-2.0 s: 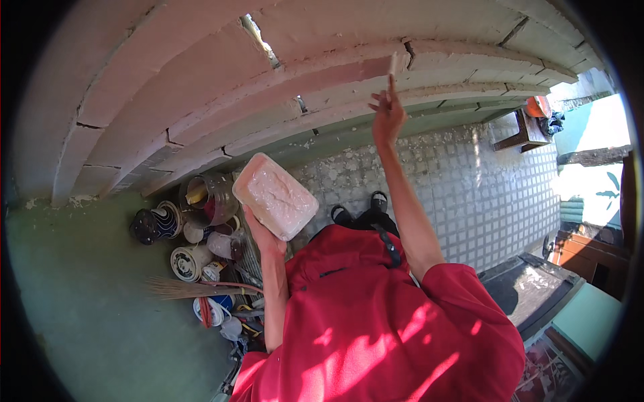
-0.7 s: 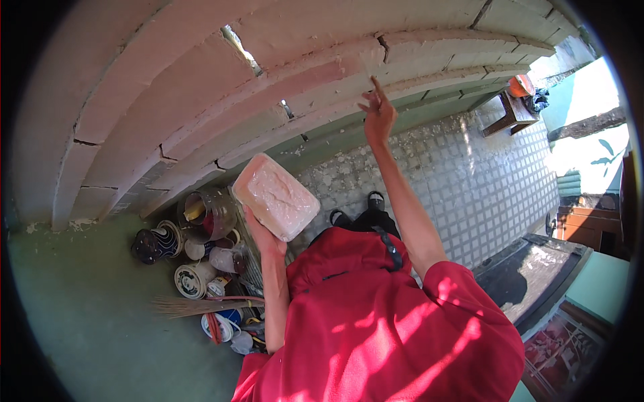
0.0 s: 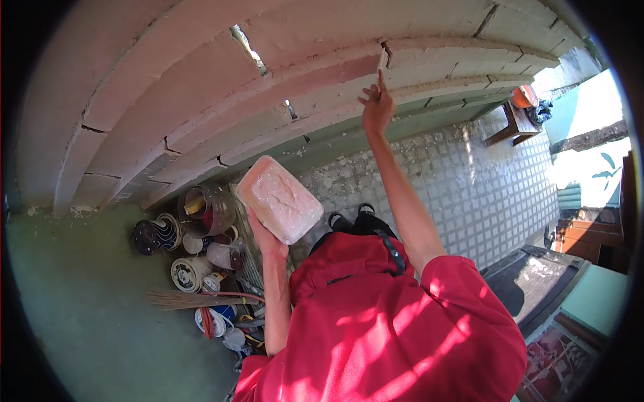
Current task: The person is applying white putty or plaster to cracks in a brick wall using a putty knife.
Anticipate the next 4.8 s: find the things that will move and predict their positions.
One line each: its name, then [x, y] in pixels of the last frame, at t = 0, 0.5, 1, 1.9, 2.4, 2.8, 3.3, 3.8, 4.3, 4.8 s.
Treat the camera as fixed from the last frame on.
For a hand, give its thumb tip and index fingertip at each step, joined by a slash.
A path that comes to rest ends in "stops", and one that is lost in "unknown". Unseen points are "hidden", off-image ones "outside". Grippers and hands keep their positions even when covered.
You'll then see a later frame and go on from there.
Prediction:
rectangular plastic tub of white putty: [279, 200] [304, 187] [320, 174] [310, 169] [308, 158] [316, 141] [313, 136] [302, 137] [285, 162] [279, 176]
red putty scraper: [381, 68] [362, 97] [366, 140] [311, 167] [315, 152] [322, 141] [344, 123] [338, 109] [327, 101] [332, 84]
left hand: [246, 207]/[262, 190] [270, 194]/[283, 177] [288, 183]/[302, 170] [277, 166]/[297, 158] [275, 155]/[297, 148] [281, 141]/[302, 136] [280, 140]/[300, 131] [276, 142]/[288, 130] [256, 167]/[269, 154] [250, 180]/[264, 166]
right hand: [373, 94]/[377, 73] [367, 110]/[362, 98] [377, 133]/[372, 133] [315, 163]/[313, 161] [325, 152]/[325, 149] [335, 149]/[330, 136] [351, 135]/[343, 130] [339, 119]/[335, 115] [321, 103]/[321, 99] [328, 83]/[326, 81]

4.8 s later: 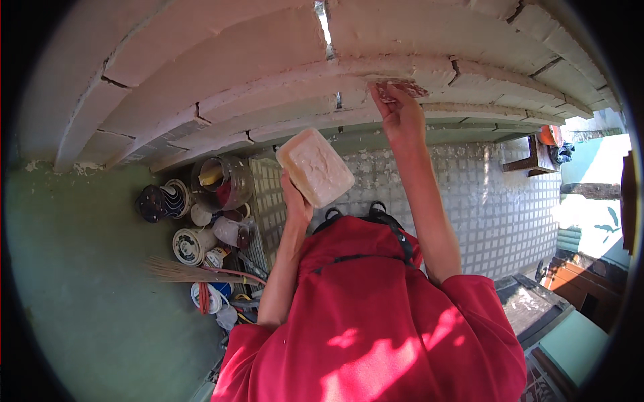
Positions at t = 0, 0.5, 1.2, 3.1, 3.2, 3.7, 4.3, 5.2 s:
rectangular plastic tub of white putty: [315, 168] [304, 174] [294, 182] [295, 198] [295, 198] [292, 203] [288, 200] [285, 196]
red putty scraper: [396, 89] [370, 106] [384, 114] [376, 89] [375, 93] [399, 116] [387, 117] [363, 123]
left hand: [284, 167]/[300, 154] [272, 178]/[289, 166] [264, 185]/[280, 171] [264, 198]/[281, 183] [264, 199]/[281, 184] [261, 206]/[276, 192] [258, 205]/[273, 190] [255, 200]/[270, 186]
right hand: [392, 87]/[391, 84] [368, 116]/[367, 110] [377, 121]/[377, 114] [376, 110]/[380, 92] [375, 113]/[380, 96] [389, 130]/[391, 127] [383, 128]/[380, 126] [366, 134]/[368, 134]

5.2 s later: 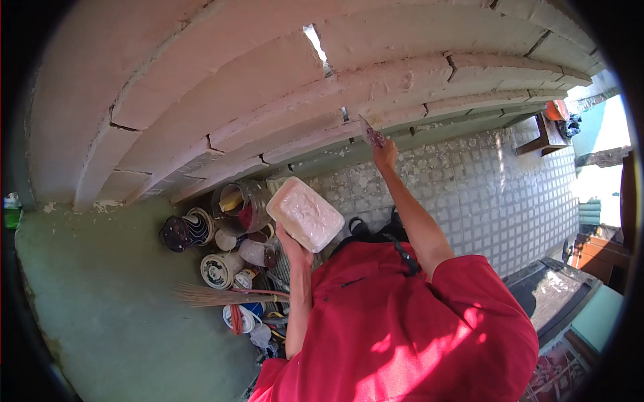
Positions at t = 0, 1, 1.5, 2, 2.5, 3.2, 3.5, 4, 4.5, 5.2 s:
rectangular plastic tub of white putty: [305, 214] [304, 207] [300, 215] [296, 226] [291, 241] [291, 250] [295, 243] [307, 250] [303, 254] [270, 241]
red putty scraper: [370, 132] [382, 103] [379, 102] [361, 100] [317, 111] [353, 98] [322, 113] [344, 97] [346, 103] [297, 115]
left hand: [277, 222]/[289, 206] [275, 211]/[289, 195] [272, 218]/[287, 202] [268, 231]/[283, 214] [264, 248]/[277, 230] [264, 261]/[275, 242] [269, 255]/[280, 235] [281, 263]/[290, 242] [277, 269]/[284, 246] [242, 250]/[255, 231]
right hand: [375, 142]/[377, 141] [387, 125]/[389, 102] [383, 123]/[385, 103] [369, 124]/[370, 103] [319, 133]/[321, 110] [353, 125]/[353, 98] [332, 133]/[327, 111] [344, 126]/[343, 98] [349, 130]/[346, 105] [308, 141]/[302, 114]

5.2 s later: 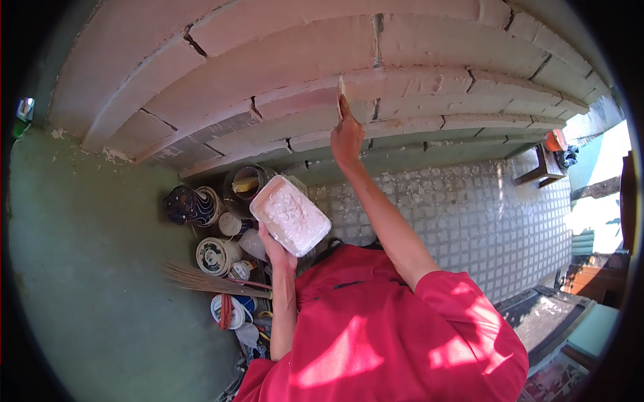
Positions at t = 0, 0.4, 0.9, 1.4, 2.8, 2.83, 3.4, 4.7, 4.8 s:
rectangular plastic tub of white putty: [291, 215] [280, 212] [270, 213] [259, 214] [286, 186] [286, 186] [304, 190] [352, 184] [355, 185]
red putty scraper: [341, 96] [359, 93] [317, 112] [318, 106] [297, 179] [296, 181] [303, 192] [362, 185] [360, 188]
right hand: [346, 123]/[346, 95] [348, 115]/[357, 94] [326, 135]/[326, 110] [320, 130]/[319, 103] [300, 181]/[305, 171] [299, 183]/[305, 172] [309, 195]/[307, 183] [371, 184]/[371, 176] [368, 186]/[368, 178]

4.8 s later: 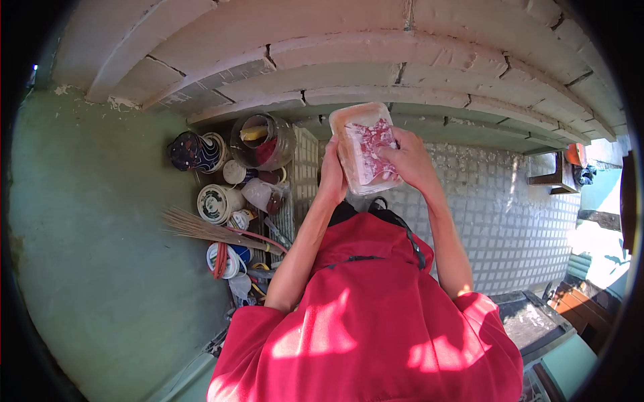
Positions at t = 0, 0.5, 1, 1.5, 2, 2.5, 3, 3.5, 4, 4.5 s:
rectangular plastic tub of white putty: [366, 148] [365, 153] [335, 132] [322, 111] [302, 126] [300, 132] [299, 136] [286, 145] [283, 166] hidden
red putty scraper: [371, 152] [371, 150] [362, 132] [349, 85] [350, 75] [348, 51] [342, 50] [389, 69] [373, 62] [376, 63]
left hand: [333, 137]/[356, 133] [332, 140]/[353, 138] [306, 123]/[330, 118] [293, 105]/[314, 100] [274, 122]/[292, 114] [270, 128]/[288, 121] [270, 131]/[290, 124] [257, 143]/[276, 132] [253, 164]/[270, 153] unknown
right hand: [380, 152]/[381, 143] [380, 150]/[376, 141] [366, 136]/[363, 126] [350, 93]/[348, 85] [348, 73]/[345, 70] [351, 44]/[349, 45] [351, 43]/[347, 44] [383, 88]/[390, 68] [370, 80]/[372, 56] [375, 85]/[381, 64]

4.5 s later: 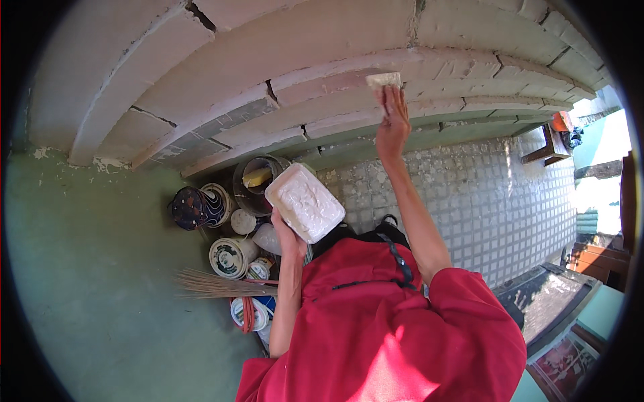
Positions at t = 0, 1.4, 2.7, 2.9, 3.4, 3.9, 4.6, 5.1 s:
rectangular plastic tub of white putty: hidden [297, 201] [284, 210] [279, 209] [276, 212] [274, 209] [267, 214] [268, 213]
red putty scraper: [384, 86] [375, 110] [369, 81] [310, 94] [419, 93] [322, 108] [382, 83] [343, 102]
right hand: [387, 109]/[390, 86] [371, 111]/[371, 103] [359, 99]/[368, 79] [309, 112]/[314, 87] [417, 100]/[426, 82] [333, 128]/[327, 106] [373, 102]/[379, 79] [343, 126]/[345, 100]

